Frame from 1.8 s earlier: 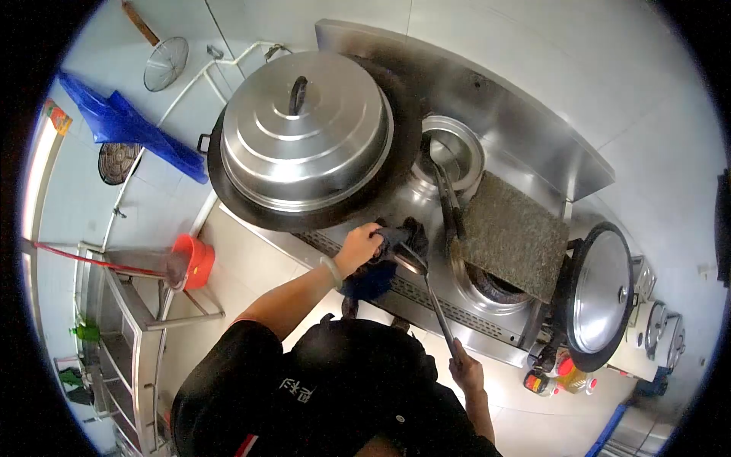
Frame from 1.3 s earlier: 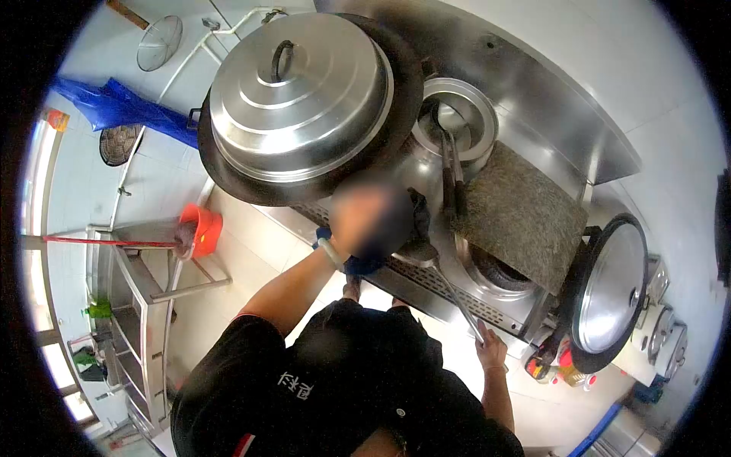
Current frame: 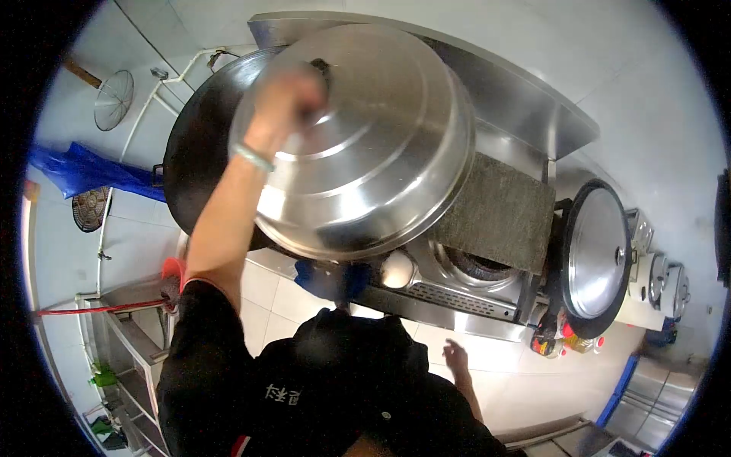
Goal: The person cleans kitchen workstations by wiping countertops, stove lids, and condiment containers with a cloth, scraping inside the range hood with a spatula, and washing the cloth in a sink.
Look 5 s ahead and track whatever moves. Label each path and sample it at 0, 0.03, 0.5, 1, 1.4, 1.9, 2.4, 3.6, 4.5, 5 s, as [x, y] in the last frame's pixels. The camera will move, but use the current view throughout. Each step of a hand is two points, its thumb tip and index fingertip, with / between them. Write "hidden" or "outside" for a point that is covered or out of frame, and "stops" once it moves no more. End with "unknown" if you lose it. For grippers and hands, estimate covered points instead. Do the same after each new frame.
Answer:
domed steel wok lid with black handle: [354, 139] [361, 140] [366, 158] stops
dark grey cloth: hidden hidden hidden hidden [411, 290] [473, 313] [442, 313] [437, 301] [341, 189] [341, 189]
left hand: [317, 98]/[316, 98] [328, 101]/[328, 101] [401, 121]/[392, 126] [379, 267]/[390, 262] [377, 300]/[386, 289] [442, 313]/[453, 295] [429, 298]/[432, 292] [378, 313]/[376, 298] [313, 290]/[315, 281] [384, 313]/[393, 283]
right hand: [446, 348]/[446, 341] [447, 344]/[448, 337] [430, 316]/[430, 308] [391, 237]/[392, 226] [423, 298]/[426, 298] [509, 306]/[502, 292] [467, 331]/[476, 316] [513, 282]/[507, 266] [361, 259]/[375, 252] [416, 303]/[416, 299]

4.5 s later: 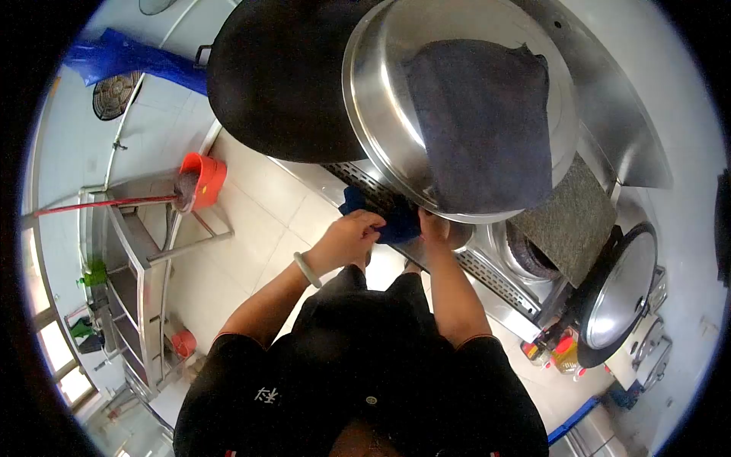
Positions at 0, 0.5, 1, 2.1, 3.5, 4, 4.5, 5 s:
dark grey cloth: hidden [480, 294] [530, 316] hidden [484, 134] stops
blue cloth: [384, 216] [384, 216] [384, 216] [384, 216] [397, 222] [471, 394] [524, 447] [581, 432]
left hand: [375, 232]/[381, 222] [462, 288]/[486, 259] [469, 327]/[485, 299] unknown
right hand: [422, 207]/[437, 203] [495, 286]/[495, 281] [578, 373]/[585, 361] unknown

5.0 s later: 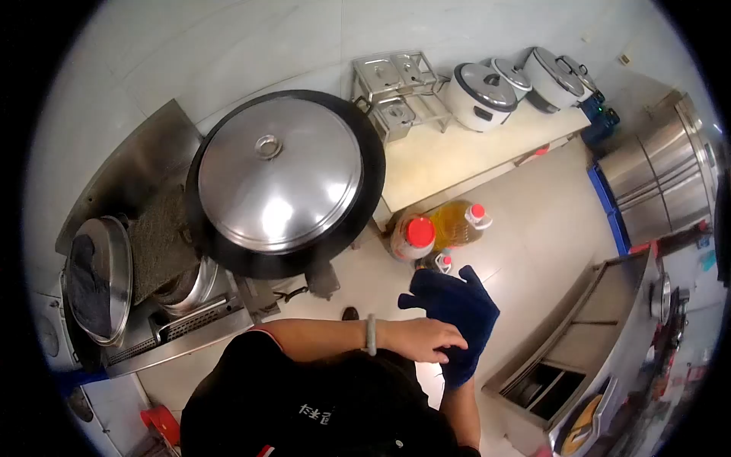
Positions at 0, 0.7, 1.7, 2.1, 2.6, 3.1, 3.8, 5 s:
blue cloth: [459, 314] [449, 57] [374, 53] [387, 62] [386, 51] [390, 68] [398, 66] [385, 90]
left hand: [441, 361]/[464, 346] [387, 116]/[386, 106] [364, 78]/[357, 74] [367, 69]/[355, 66] stops
right hand: [449, 311]/[455, 299] [429, 61]/[432, 50] [371, 65]/[371, 56] [375, 87]/[372, 79] [387, 55]/[381, 51] [403, 79]/[397, 72] [410, 71]/[405, 66] [372, 117]/[368, 115]

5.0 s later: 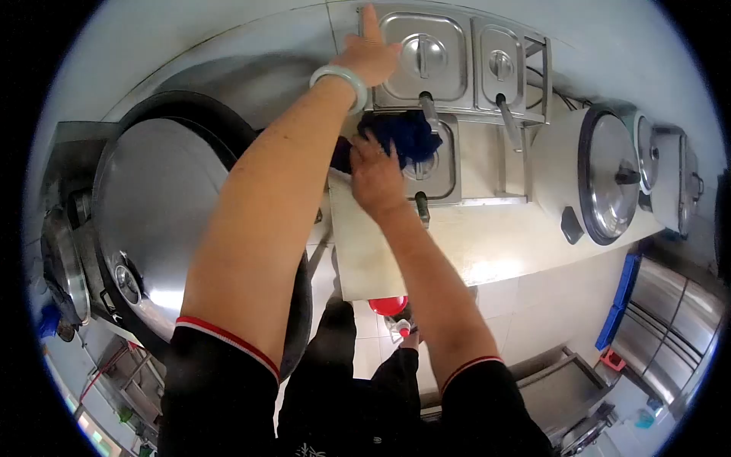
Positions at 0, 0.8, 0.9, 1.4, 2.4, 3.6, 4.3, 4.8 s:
blue cloth: [395, 139] [479, 232] [472, 199] [502, 196] [476, 195] [542, 302] [477, 403] [341, 433]
left hand: [399, 44]/[365, 10] [395, 47]/[363, 13] [394, 43]/[362, 12] [399, 46]/[365, 16] [393, 45]/[361, 13] [395, 37]/[359, 8] outside/[349, 443] outside
right hand: [355, 167]/[354, 151] [482, 239]/[487, 216] [475, 215]/[478, 192] [516, 205]/[518, 187] [496, 209]/[502, 194] [559, 318]/[557, 299] [498, 400]/[483, 394] [341, 440]/[340, 427]

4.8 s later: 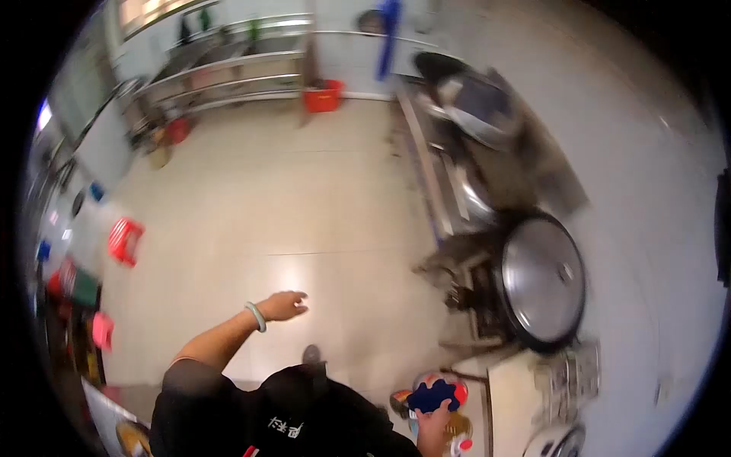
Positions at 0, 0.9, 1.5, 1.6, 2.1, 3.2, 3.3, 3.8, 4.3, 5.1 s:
blue cloth: [432, 396] [285, 139] [249, 65] [254, 54] [255, 25] [262, 37] [265, 38] stops
left hand: [307, 310]/[305, 299] [167, 201]/[164, 208] [187, 89]/[186, 93] [199, 70]/[199, 73] [245, 27]/[245, 31] [259, 34]/[264, 36] [265, 34]/[269, 36] [262, 35]/[265, 38] [270, 37]/[274, 39] [267, 37]/[271, 41]
right hand: [451, 398]/[439, 394] [295, 122]/[285, 130] [254, 53]/[249, 59] [259, 43]/[254, 49] [254, 22]/[254, 23] [271, 13]/[271, 13] [273, 17]/[274, 18] [266, 33]/[269, 33] stops

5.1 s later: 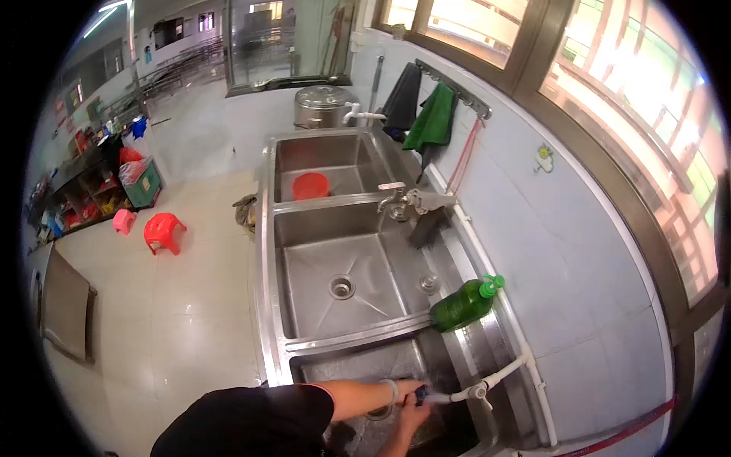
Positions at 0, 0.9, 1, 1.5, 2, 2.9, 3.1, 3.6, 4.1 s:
blue cloth: [420, 394] [404, 416] [397, 418] [382, 417] [363, 408] [304, 379] [268, 344] [214, 292] [234, 221]
white plastic tap handle: [481, 394] [481, 394] [481, 394] [481, 394] [481, 394] [470, 391] [456, 391] [455, 385] [455, 385]
left hand: [430, 383]/[426, 396] [383, 440]/[402, 429] [385, 444]/[401, 435] [360, 417]/[363, 426] [344, 437]/[342, 433] [313, 382]/[319, 383] [270, 339]/[284, 345] [208, 295]/[219, 275] [229, 223]/[242, 206]
right hand: [414, 394]/[422, 392] [402, 405]/[406, 400] [402, 401]/[406, 396] [394, 398]/[396, 394] [364, 404]/[366, 404] [471, 392]/[478, 396] [461, 388]/[465, 389] [224, 286]/[228, 282] [239, 267]/[245, 261]

